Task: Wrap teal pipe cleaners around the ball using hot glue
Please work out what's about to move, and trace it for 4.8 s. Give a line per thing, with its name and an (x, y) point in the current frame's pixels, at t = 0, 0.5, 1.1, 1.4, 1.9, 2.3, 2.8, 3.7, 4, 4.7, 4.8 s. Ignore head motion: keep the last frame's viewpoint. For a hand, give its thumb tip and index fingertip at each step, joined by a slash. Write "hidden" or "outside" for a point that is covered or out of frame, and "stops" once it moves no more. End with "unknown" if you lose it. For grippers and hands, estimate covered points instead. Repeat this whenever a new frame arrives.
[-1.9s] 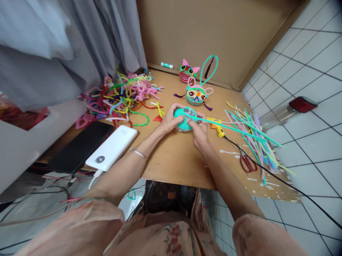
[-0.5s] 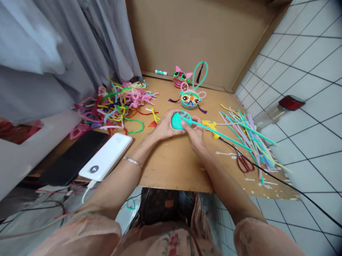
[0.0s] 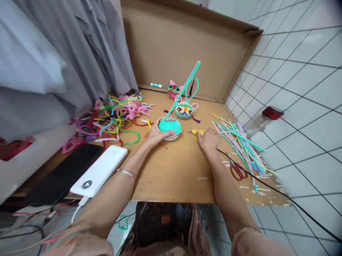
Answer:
ball wrapped in teal pipe cleaners: (170, 129) (170, 129) (175, 134) (177, 136) stops
yellow hot glue gun: (200, 133) (203, 128) (198, 121) stops
left hand: (174, 133)/(165, 120) (174, 133)/(167, 120) (177, 140)/(176, 124) (178, 142)/(177, 125) (177, 145)/(179, 126) stops
right hand: (197, 131)/(205, 132) (203, 132)/(209, 131) (198, 127)/(204, 124) (195, 128)/(201, 125) (196, 127)/(202, 123) (197, 129)/(202, 124) (199, 129)/(204, 126) stops

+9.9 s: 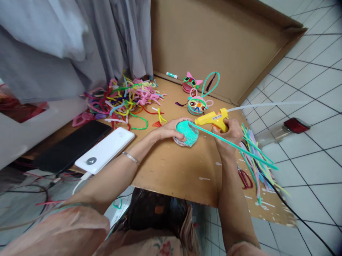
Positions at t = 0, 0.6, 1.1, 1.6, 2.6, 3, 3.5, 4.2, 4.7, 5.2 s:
ball wrapped in teal pipe cleaners: (186, 133) (186, 133) (181, 124) (184, 127) (187, 129) stops
yellow hot glue gun: (214, 118) (216, 119) (205, 130) (207, 132) (215, 139) stops
left hand: (184, 140)/(192, 122) (185, 140)/(192, 122) (181, 131)/(185, 112) (186, 136)/(186, 116) (188, 139)/(189, 120) (188, 139)/(189, 120) (188, 138)/(189, 119) (187, 123)/(187, 120) (184, 125)/(187, 120) (185, 118)/(187, 120)
right hand: (216, 128)/(220, 124) (216, 127)/(222, 125) (205, 133)/(211, 133) (196, 128)/(202, 120) (197, 126)/(198, 128) (196, 127)/(197, 129) (195, 128)/(197, 130) (193, 128)/(195, 131) stops

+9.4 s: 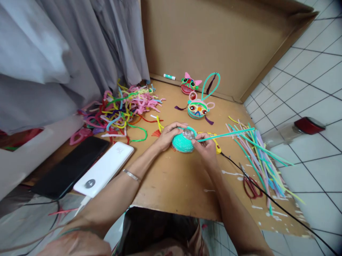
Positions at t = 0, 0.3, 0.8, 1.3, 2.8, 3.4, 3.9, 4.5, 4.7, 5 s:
left hand: (182, 132)/(185, 129) (184, 130)/(186, 128) (184, 131)/(187, 128) (184, 134)/(187, 129) (188, 140)/(187, 128) (186, 134)/(188, 128) (184, 130)/(187, 129) (184, 131)/(187, 128) (185, 136)/(188, 128) (188, 140)/(187, 128)

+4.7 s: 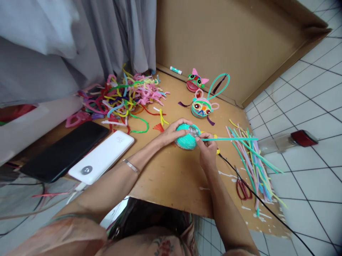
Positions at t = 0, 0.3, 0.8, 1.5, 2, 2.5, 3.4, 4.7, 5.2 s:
left hand: (188, 133)/(191, 126) (191, 138)/(191, 126) (188, 134)/(191, 126) (187, 128)/(188, 125) (188, 127)/(189, 125) (190, 127)/(191, 125) (187, 128)/(189, 122) (185, 130)/(191, 128) (190, 152)/(194, 123)
right hand: (196, 137)/(200, 138) (196, 138)/(201, 138) (196, 138)/(201, 138) (194, 139)/(199, 138) (195, 137)/(200, 138) (196, 137)/(201, 137) (191, 140)/(198, 136) (186, 143)/(196, 127) (187, 140)/(198, 127)

